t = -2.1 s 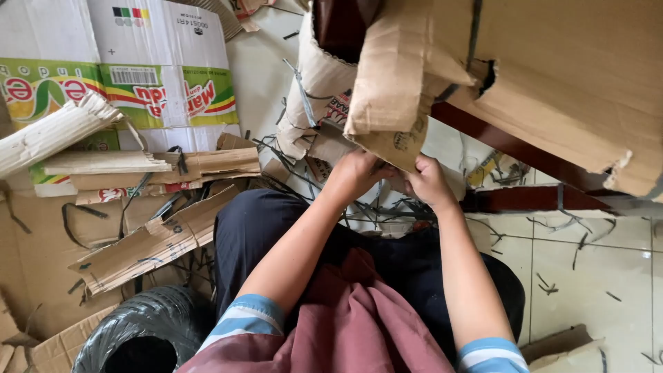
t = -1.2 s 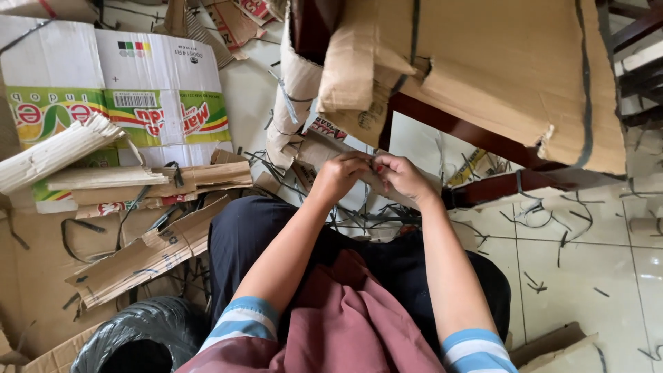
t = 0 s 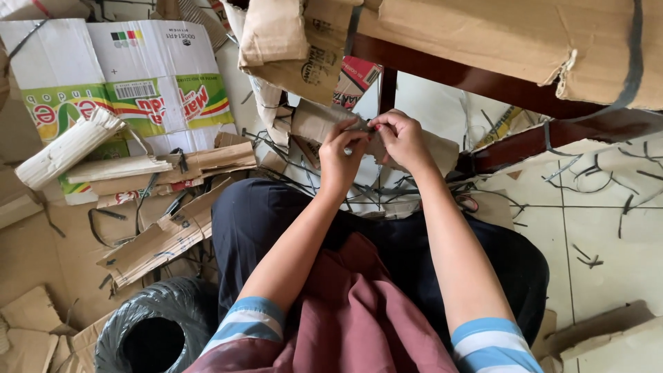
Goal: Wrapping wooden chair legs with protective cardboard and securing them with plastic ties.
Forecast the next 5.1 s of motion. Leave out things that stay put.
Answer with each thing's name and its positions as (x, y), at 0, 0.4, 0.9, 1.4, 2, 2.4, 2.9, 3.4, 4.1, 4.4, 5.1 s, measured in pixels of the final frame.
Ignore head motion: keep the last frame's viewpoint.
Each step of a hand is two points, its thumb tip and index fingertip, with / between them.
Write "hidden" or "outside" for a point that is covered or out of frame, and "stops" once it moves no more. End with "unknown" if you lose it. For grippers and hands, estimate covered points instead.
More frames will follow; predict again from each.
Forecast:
black plastic tie: (367, 126) (370, 130) (374, 131) (378, 130) (380, 140) (380, 137) (380, 139) (378, 135) (372, 128) (369, 134) (370, 129)
left hand: (366, 137)/(366, 133) (366, 140)/(371, 131) (372, 144)/(371, 141) (375, 156)/(376, 140) (371, 154)/(377, 151) (376, 169)/(376, 173) (376, 167)/(391, 160) (383, 188)/(384, 187) (370, 132)/(368, 131) (372, 136)/(372, 131) (366, 131)/(366, 129)
right hand: (379, 124)/(370, 123) (382, 133)/(374, 129) (384, 134)/(378, 133) (389, 131)/(381, 131) (392, 115)/(385, 117) (389, 108)/(384, 111) (393, 115)/(381, 119) (392, 114)/(381, 116) (383, 153)/(374, 151) (369, 142)/(368, 149) (376, 132)/(372, 130)

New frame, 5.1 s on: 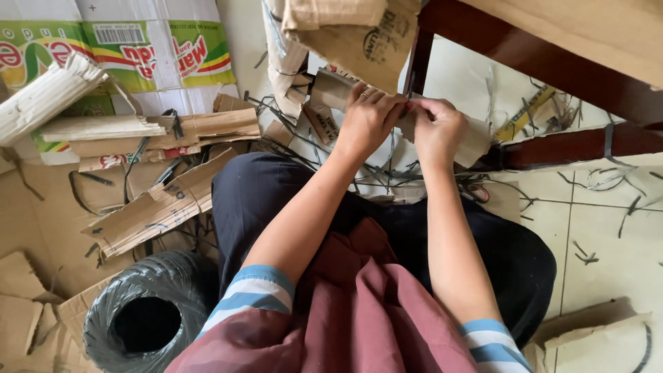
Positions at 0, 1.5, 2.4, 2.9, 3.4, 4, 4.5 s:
black plastic tie: hidden hidden hidden (411, 190) (399, 197) (396, 184) (405, 208)
left hand: (404, 103)/(404, 101) (387, 103)/(386, 105) (372, 209)/(370, 200) (408, 211)/(409, 170) (386, 213)/(386, 210) (364, 193)/(364, 195) (396, 224)/(381, 209)
right hand: (414, 105)/(410, 103) (433, 120)/(428, 121) (431, 187)/(429, 178) (417, 188)/(415, 184) (417, 190)/(415, 179) (422, 196)/(422, 191) (418, 220)/(420, 213)

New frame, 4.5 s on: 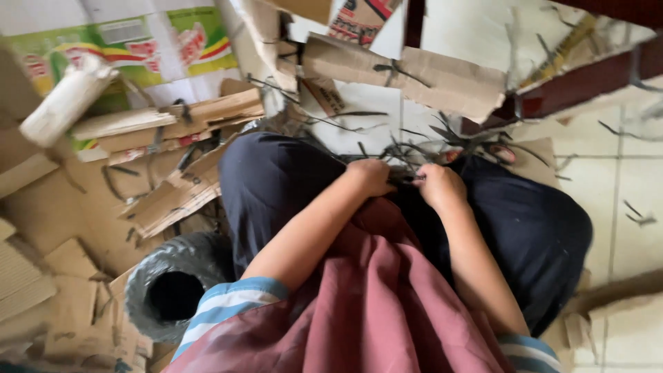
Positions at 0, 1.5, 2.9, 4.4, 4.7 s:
brown cardboard sleeve: (402, 75) (402, 75) (395, 72) (385, 69) (382, 70)
black plastic tie: (404, 174) (412, 152) (424, 115) (429, 139) (430, 117)
left hand: (395, 191)/(381, 177) (402, 154)/(403, 148) (419, 123)/(418, 99) (422, 149)/(423, 150) (424, 125)/(428, 127)
right hand: (417, 185)/(419, 178) (424, 158)/(425, 154) (428, 102)/(458, 88) (425, 94)/(444, 62) (436, 96)/(432, 85)

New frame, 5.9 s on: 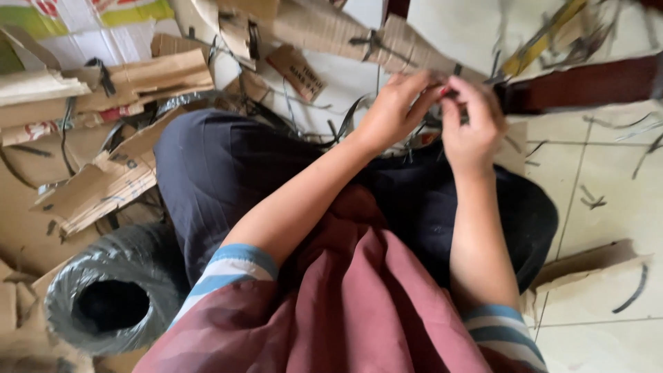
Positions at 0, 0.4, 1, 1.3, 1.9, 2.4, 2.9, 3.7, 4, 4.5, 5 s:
black plastic tie: (454, 79) (453, 76) (454, 79) (457, 81) (450, 90) (452, 104) (462, 76) (473, 74) (485, 67) (476, 78) (473, 69)
left hand: (443, 87)/(447, 87) (442, 80)/(449, 70) (434, 93)/(431, 67) (437, 97)/(448, 97) (425, 115)/(426, 109) (437, 139)/(441, 134) (420, 141)/(436, 101) (470, 68)/(474, 66) (466, 79)/(475, 68) (470, 75)/(472, 71) (468, 87)/(468, 78)
right hand: (441, 92)/(451, 77) (452, 97)/(444, 93) (455, 104)/(451, 99) (455, 105)/(451, 103) (452, 108)/(453, 101) (482, 60)/(474, 59) (487, 84)/(481, 74) (478, 72)/(483, 71) (485, 70)/(501, 76) (488, 87)/(482, 75) (476, 87)/(476, 82)

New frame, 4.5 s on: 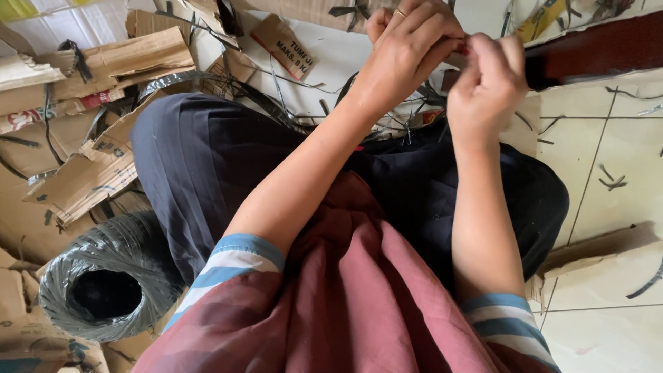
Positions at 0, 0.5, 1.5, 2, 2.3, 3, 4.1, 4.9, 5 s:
brown cardboard sleeve: (360, 12) (360, 12) (360, 12) (360, 12) (360, 12) (360, 12) (360, 12) (312, 14) (308, 14)
black plastic tie: (465, 44) (463, 33) (450, 44) stops
black plastic tie: hidden hidden (427, 91) (426, 96) (413, 96) (487, 127) (361, 115) hidden hidden
left hand: (455, 40)/(456, 34) (454, 53)/(452, 43) (370, 175)/(372, 154) (380, 172)/(374, 163) (377, 163)/(372, 143) (394, 153)/(404, 154) (318, 125)/(296, 102) (281, 61)/(269, 39) (281, 62)/(270, 42)
right hand: (477, 53)/(468, 38) (465, 53)/(463, 48) (428, 119)/(424, 118) (421, 114)/(436, 95) (417, 105)/(424, 98) (518, 116)/(510, 123) (393, 132)/(394, 127) outside (251, 16)/outside

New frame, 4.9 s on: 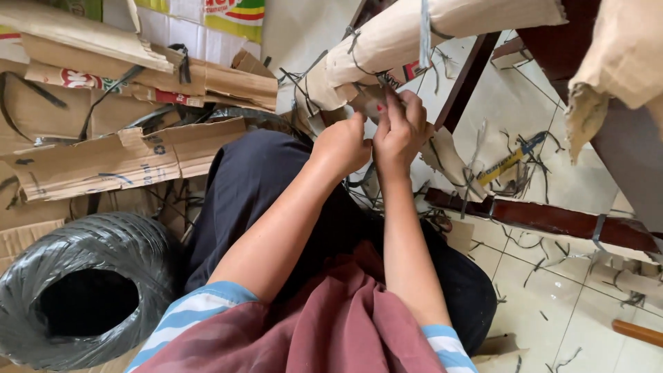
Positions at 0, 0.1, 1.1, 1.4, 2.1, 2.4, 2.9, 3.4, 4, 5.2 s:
brown cardboard sleeve: (423, 135) (426, 135) (429, 143) (437, 149) (458, 152) stops
black plastic tie: hidden hidden (361, 119) (350, 108) (364, 114) (372, 111) (391, 101) (388, 98) (384, 100) (380, 95)
left hand: (366, 144)/(358, 124) (366, 144)/(356, 125) (368, 139)/(355, 132) (352, 121)/(347, 128) (362, 127)/(360, 132) (361, 136)/(357, 133) (379, 102)/(381, 113) (379, 103)/(388, 92) (376, 110)/(374, 102) (376, 107)/(378, 102)
right hand: (381, 101)/(387, 83) (370, 110)/(387, 83) (362, 118)/(389, 105) (391, 109)/(393, 92) (400, 112)/(402, 106) (398, 93)/(399, 88) (405, 94)/(406, 97) (389, 106)/(391, 109) (391, 100)/(391, 100) (386, 101)/(385, 93)

